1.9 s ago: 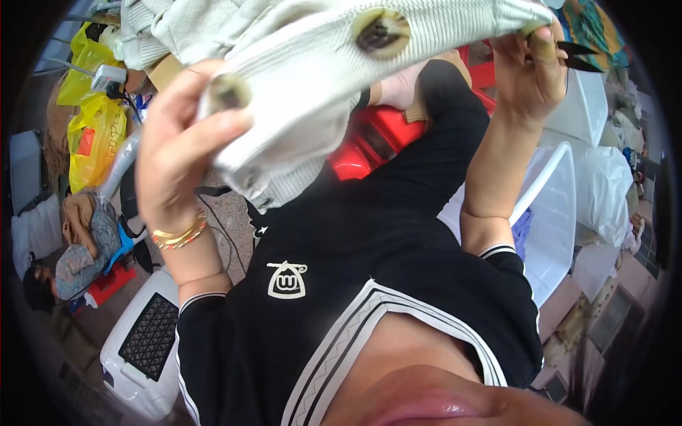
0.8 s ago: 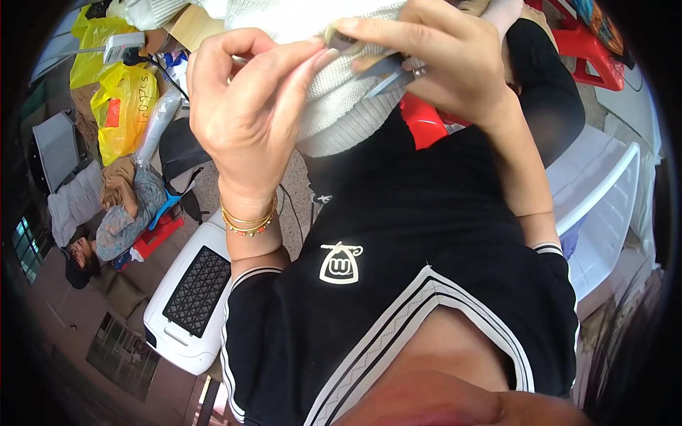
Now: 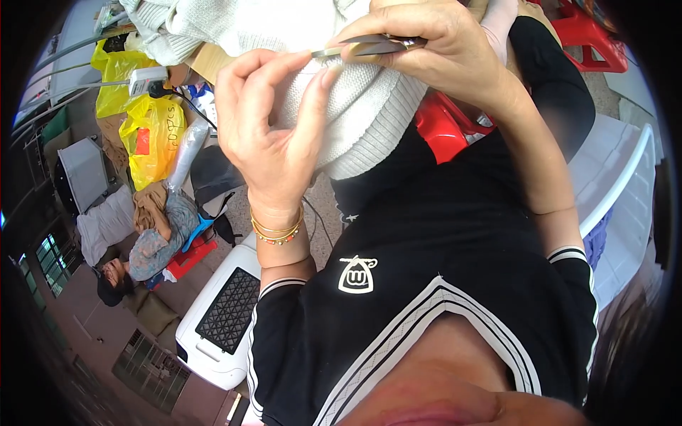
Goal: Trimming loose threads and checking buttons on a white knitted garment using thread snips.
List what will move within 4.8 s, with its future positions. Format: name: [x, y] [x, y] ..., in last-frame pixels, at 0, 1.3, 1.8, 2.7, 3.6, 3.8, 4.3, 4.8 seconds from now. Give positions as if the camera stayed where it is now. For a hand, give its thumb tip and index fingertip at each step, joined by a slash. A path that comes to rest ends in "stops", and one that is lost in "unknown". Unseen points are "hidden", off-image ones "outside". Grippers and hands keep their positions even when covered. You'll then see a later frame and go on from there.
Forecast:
white knitted cardigan with buttons: [346, 85] [343, 97] [340, 94] [341, 105] [320, 108] [320, 104] [310, 107] [325, 140]
metal thread snips: [382, 45] [358, 61] [343, 57] outside [377, 123] [377, 124] [353, 114] [331, 118]
left hand: [325, 76]/[303, 56] [309, 58]/[295, 56] [309, 64]/[293, 63] [281, 131]/[270, 100] [292, 122]/[288, 97] [305, 123]/[296, 102] [323, 137]/[311, 127] [314, 130]/[299, 128]
right hand: [376, 57]/[339, 31] [378, 90]/[370, 35] [371, 75]/[368, 44] [421, 14]/outside [376, 109]/[328, 104] [378, 109]/[328, 106] [364, 119]/[314, 98] [360, 116]/[305, 91]

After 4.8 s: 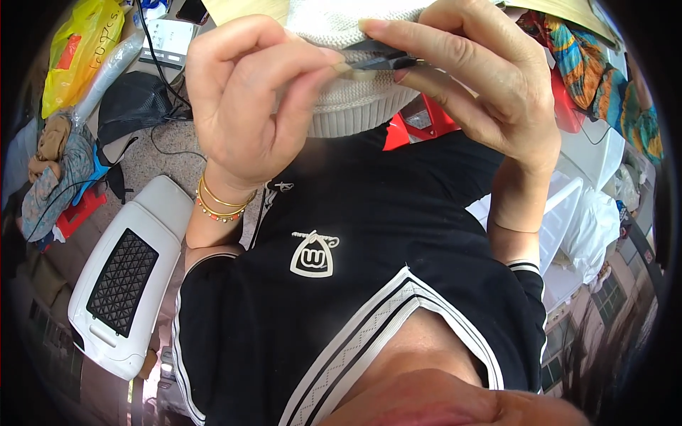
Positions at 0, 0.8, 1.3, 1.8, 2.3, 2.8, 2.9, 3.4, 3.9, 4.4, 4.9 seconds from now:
white knitted cardigan with buttons: [352, 80] [353, 82] [329, 62] [418, 56] [423, 61] [409, 68] [407, 67] [411, 73] outside outside [380, 59]
metal thread snips: [384, 58] [370, 53] [449, 53] [538, 64] [478, 29] [464, 39] [460, 36] [454, 48] [468, 65] [489, 44] [490, 53]
left hand: [326, 64]/[327, 51] [298, 39]/[287, 17] [219, 53]/[239, 47] [313, 10]/outside [372, 44]/[386, 16] [371, 36]/[373, 25] [373, 33]/[372, 22] [382, 28]/[380, 14] [426, 51]/[427, 28] outside [266, 42]/[278, 25]
right hand: [414, 74]/[379, 13] [408, 60]/[391, 28] [447, 60]/[449, 35] [523, 71]/[535, 54] [464, 54]/outside [471, 66]/outside [471, 64]/outside [474, 75]/[450, 9] [479, 80]/[463, 27] [486, 59]/[486, 10] [469, 59]/[479, 42]

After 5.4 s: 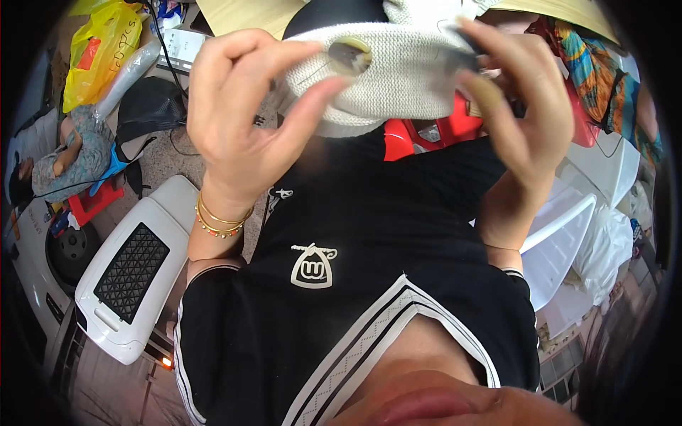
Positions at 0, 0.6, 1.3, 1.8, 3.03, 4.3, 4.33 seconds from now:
white knitted cardigan with buttons: [384, 69] [351, 77] [345, 82] [345, 88] [338, 97] [384, 41] [385, 38]
metal thread snips: [474, 59] [359, 56] [402, 106] [414, 95] hidden [496, 32] [493, 28]
left hand: [321, 80]/[310, 48] [327, 103]/[326, 85] [303, 67]/[313, 48] [307, 66]/[306, 49] [290, 36]/[289, 23] [286, 31]/outside [291, 31]/[291, 1]
right hand: [464, 74]/[465, 24] [402, 77]/[369, 37] [430, 102]/[364, 58] [416, 97]/[375, 42] [397, 70]/[375, 35] [470, 45]/[473, 1] [467, 46]/outside

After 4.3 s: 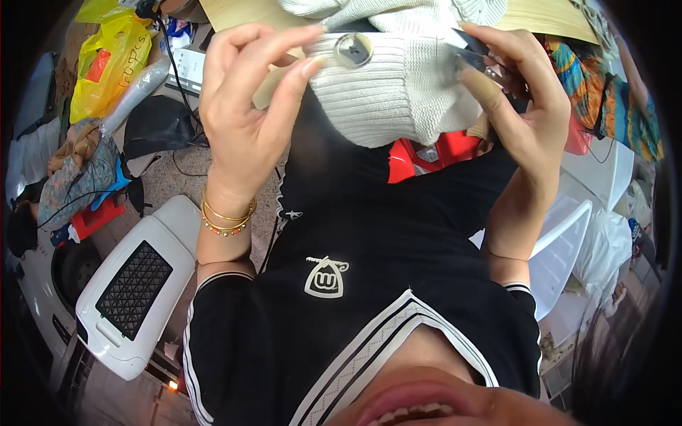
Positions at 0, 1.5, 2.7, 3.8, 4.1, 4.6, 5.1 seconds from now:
white knitted cardigan with buttons: [394, 75] [378, 91] [367, 108] [464, 16] [376, 47] [357, 59] [367, 70]
metal thread snips: [488, 61] [386, 35] [377, 66] [574, 129] [474, 119] [467, 119] [409, 110]
left hand: [309, 65]/[310, 36] [323, 57]/[322, 48] [284, 35]/[289, 22] unknown
right hand: [465, 78]/[464, 33] [400, 51]/[375, 5] [399, 73]/[378, 32] [556, 103]/[583, 94] [480, 109]/[483, 101] [459, 113]/[470, 96] [400, 128]/[412, 94]

